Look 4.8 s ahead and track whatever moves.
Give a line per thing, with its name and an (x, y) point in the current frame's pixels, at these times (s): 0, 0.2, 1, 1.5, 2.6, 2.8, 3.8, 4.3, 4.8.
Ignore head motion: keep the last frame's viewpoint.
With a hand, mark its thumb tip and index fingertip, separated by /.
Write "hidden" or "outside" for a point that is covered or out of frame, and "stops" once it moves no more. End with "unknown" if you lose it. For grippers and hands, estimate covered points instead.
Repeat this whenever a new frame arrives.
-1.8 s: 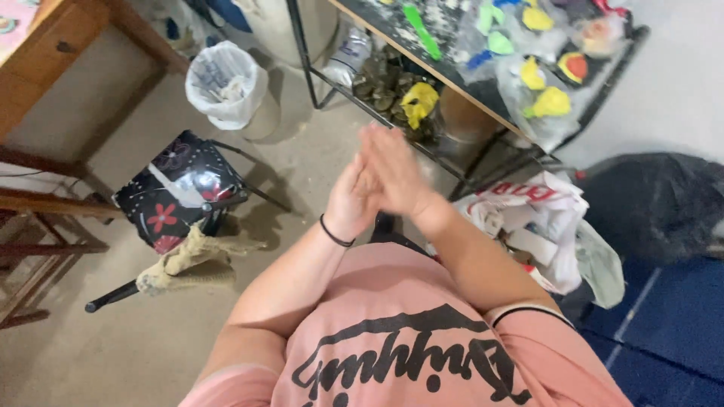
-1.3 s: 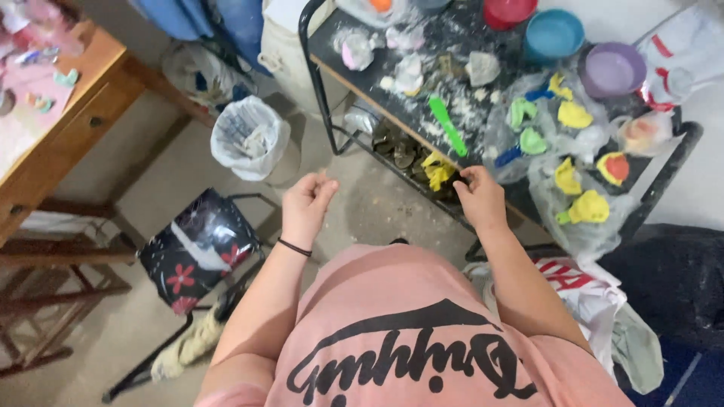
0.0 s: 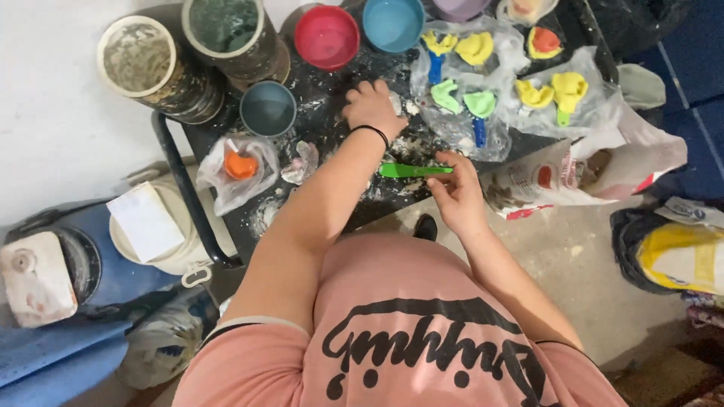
green plastic spatula: (413, 171) (416, 173) (431, 286) stops
brass dental articulator with green and yellow molds: hidden hidden (403, 144) (428, 157) (434, 169) (433, 168) (433, 156) (425, 160) (492, 163)
white plaster dental cast: (393, 104) (386, 94) (387, 115) (407, 127) (413, 148) (411, 149) (411, 132) (404, 136) (372, 135)
white plaster dental cast with mesh backing: hidden hidden (391, 205) (426, 203) hidden hidden hidden (416, 209) (427, 211)
left hand: (407, 118)/(376, 91) (402, 111)/(374, 87) (396, 156)/(399, 88) (418, 170)/(403, 92) (411, 141)/(426, 113) (406, 136)/(422, 127) (432, 183)/(417, 88) (423, 183)/(403, 97) (394, 174)/(360, 101)
right hand: (435, 179)/(440, 154) (440, 174)/(440, 152) (388, 152)/(388, 144) (417, 162)/(432, 164) (423, 173)/(447, 172) (424, 176)/(451, 174) (425, 162)/(430, 163) (416, 162)/(416, 164) (489, 148)/(487, 151)

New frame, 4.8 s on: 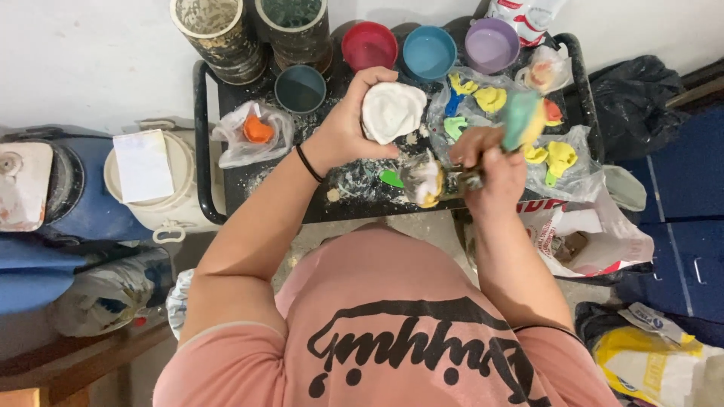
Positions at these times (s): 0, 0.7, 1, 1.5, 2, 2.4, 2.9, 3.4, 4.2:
brass dental articulator with green and yellow molds: (486, 164) (508, 163) (507, 158) (513, 164) (516, 163) (516, 160) (523, 162) (540, 178) (490, 146)
white plaster dental cast: (393, 112) (411, 129) (413, 134) (411, 136) (415, 133) (416, 130) (396, 104) (399, 112) (407, 103)
white plaster dental cast with mesh backing: (422, 181) (447, 193) (454, 194) (469, 217) (471, 216) (470, 212) (470, 207) (484, 215) (461, 204)
left hand: (400, 154)/(392, 79) (400, 169)/(422, 94) (403, 174)/(428, 98) (400, 181)/(422, 99) (405, 178)/(426, 96) (407, 176)/(427, 94) (398, 151)/(401, 70) (406, 135)/(395, 95) (451, 148)/(471, 174)
right hand: (487, 150)/(485, 157) (525, 143)/(509, 145) (527, 137)/(505, 135) (539, 143)/(501, 133) (542, 141)/(504, 129) (542, 141)/(505, 128) (546, 144)/(513, 129) (566, 161)/(537, 145) (508, 111)/(471, 93)

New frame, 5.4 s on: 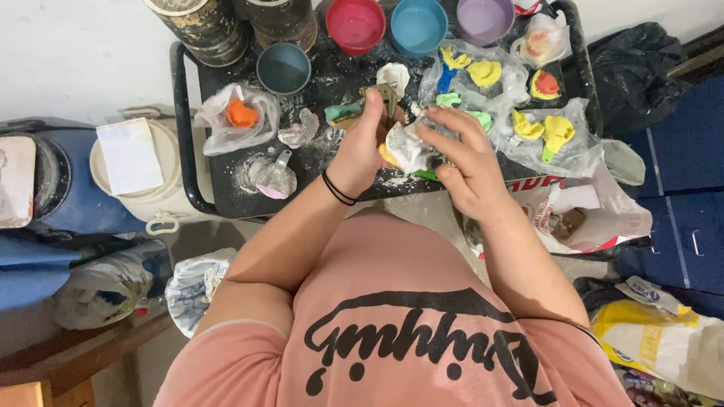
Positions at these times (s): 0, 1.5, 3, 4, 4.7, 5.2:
brass dental articulator with green and yellow molds: (379, 110) (393, 123) (336, 128) (357, 103) (508, 195) outside
white plaster dental cast with mesh backing: (408, 146) (428, 156) (488, 111) hidden (376, 104) (376, 104)
left hand: (372, 90)/(410, 120) (397, 108)/(428, 132) (331, 118)/(374, 122) (351, 83)/(377, 79) (520, 197)/(540, 175) (714, 353)/outside
right hand: (441, 170)/(417, 127) (447, 165)/(443, 153) (507, 101)/(500, 99) (385, 130)/(386, 130) (513, 257)/(495, 217) outside/(690, 361)

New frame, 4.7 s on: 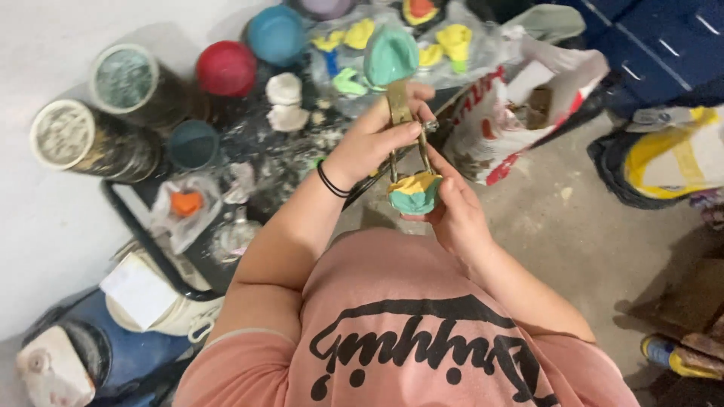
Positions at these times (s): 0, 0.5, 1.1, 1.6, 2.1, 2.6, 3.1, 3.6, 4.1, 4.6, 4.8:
brass dental articulator with green and yellow molds: (405, 130) (714, 178) outside outside outside outside outside hidden hidden hidden hidden
left hand: (419, 124)/(425, 94) (689, 145)/outside outside outside outside outside outside (711, 37)/(720, 68) (595, 239)/(592, 201) (492, 276)/(453, 266) (375, 291)/(352, 295)
right hand: (449, 177)/(427, 151) outside/(676, 164) outside outside outside outside outside outside (685, 268)/(641, 271) (433, 271)/(407, 277) (464, 280)/(411, 301)

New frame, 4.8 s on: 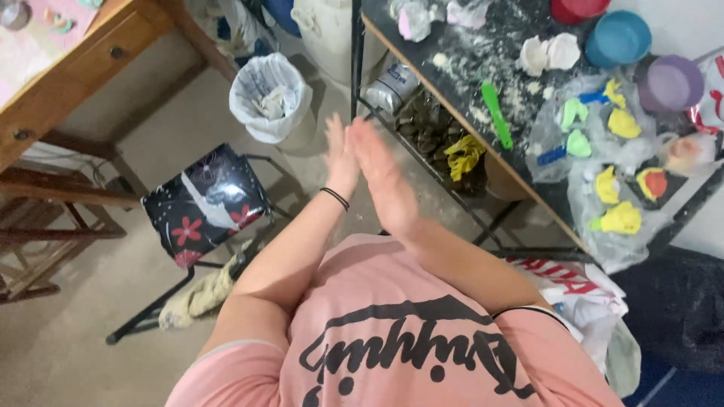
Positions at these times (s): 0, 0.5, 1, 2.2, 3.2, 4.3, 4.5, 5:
green plastic spatula: (497, 114) (497, 114) (491, 102) (496, 118) (496, 118) (512, 111) (540, 99) (609, 156)
left hand: (349, 136)/(344, 117) (427, 55)/(456, 49) (419, 15)/(424, 24) (417, 0)/outside (464, 60)/(486, 37) (471, 84)/(484, 69) (496, 110)/(496, 115) (556, 148)/(537, 146)
right hand: (385, 169)/(361, 128) (448, 80)/(445, 88) (504, 99)/(501, 125) (480, 93)/(496, 78) (522, 151)/(526, 144) (498, 120)/(505, 121) (516, 103)/(521, 105) (580, 146)/(570, 140)

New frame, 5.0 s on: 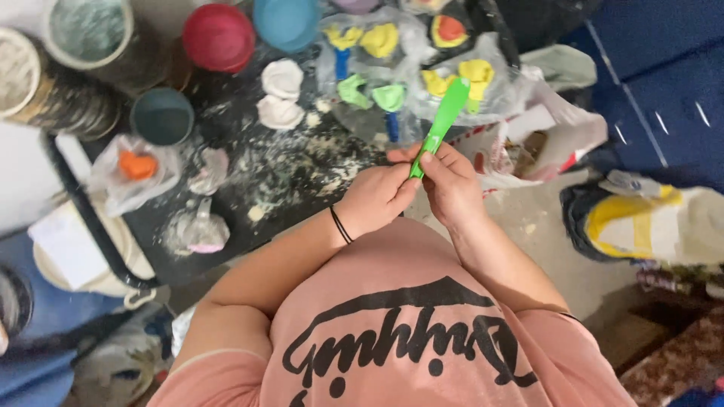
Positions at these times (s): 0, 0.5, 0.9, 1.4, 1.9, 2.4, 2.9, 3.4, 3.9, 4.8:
green plastic spatula: (440, 127) (530, 138) (534, 150) (511, 142) (547, 126) (607, 105) (596, 141) (554, 123) (507, 124) (292, 167)
left hand: (416, 179)/(404, 189) (494, 183)/(468, 188) (506, 184)/(479, 194) (482, 177)/(457, 193) (520, 159)/(497, 177) (567, 141)/(551, 157) (558, 162)/(537, 173) (523, 154)/(510, 171) (477, 161)/(463, 182) (316, 218)/(318, 213)
right hand: (422, 155)/(408, 154) (535, 132)/(515, 134) (590, 112)/(568, 114) (576, 121)/(583, 139) (581, 133)/(579, 128) (584, 127)/(578, 125) (652, 104)/(643, 110) (576, 140)/(572, 125) (581, 136)/(582, 128) (297, 188)/(284, 188)

